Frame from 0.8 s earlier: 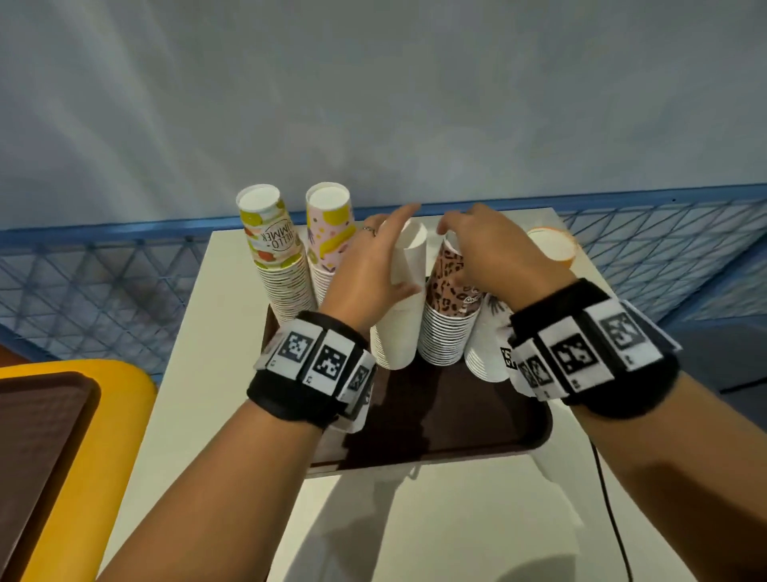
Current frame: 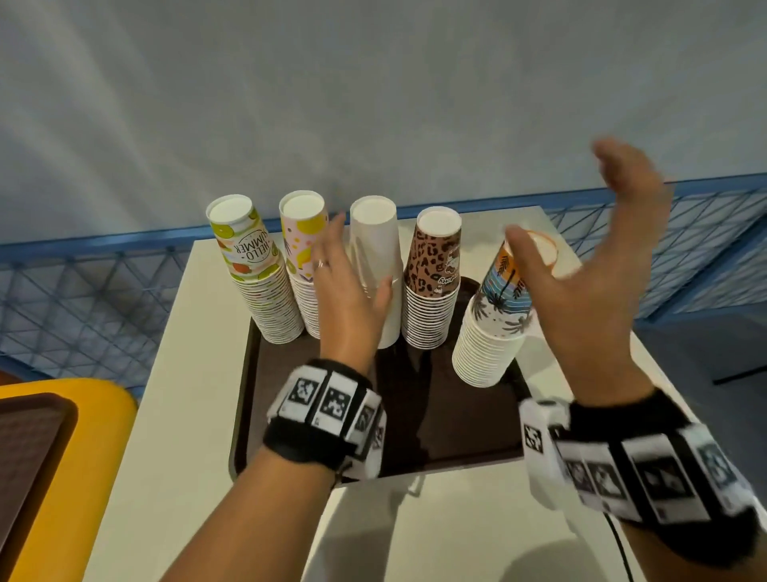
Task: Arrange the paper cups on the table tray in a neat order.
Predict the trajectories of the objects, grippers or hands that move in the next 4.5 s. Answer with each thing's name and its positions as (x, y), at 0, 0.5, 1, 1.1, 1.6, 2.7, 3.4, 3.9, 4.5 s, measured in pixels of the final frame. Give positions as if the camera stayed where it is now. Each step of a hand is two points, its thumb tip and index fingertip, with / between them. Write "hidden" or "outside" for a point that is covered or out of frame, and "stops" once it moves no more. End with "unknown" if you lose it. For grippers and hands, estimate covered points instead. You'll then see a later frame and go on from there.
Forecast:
stack of palm-tree print paper cups: (501, 312) (494, 293) (485, 263) stops
stack of plain white paper cups: (379, 271) (380, 267) (373, 261) (372, 258) (370, 256) (370, 266) stops
dark brown plastic tray: (389, 382) (389, 382) (389, 382) (389, 382) (389, 382) (389, 382) (389, 382) (385, 387) (395, 437)
left hand: (391, 273)/(338, 216) (420, 321)/(349, 294) (416, 320)/(352, 306) (415, 316)/(349, 303) (409, 316)/(358, 315) (376, 324)/(315, 319) (300, 349)/(266, 332) (241, 402)/(237, 391) (250, 456)/(244, 440)
right hand: (502, 223)/(585, 149) (468, 335)/(506, 288) (464, 305)/(495, 262) (464, 306)/(490, 263) (462, 313)/(484, 269) (425, 347)/(437, 317) (459, 336)/(460, 315) (523, 371)/(518, 358) (543, 399)/(538, 387)

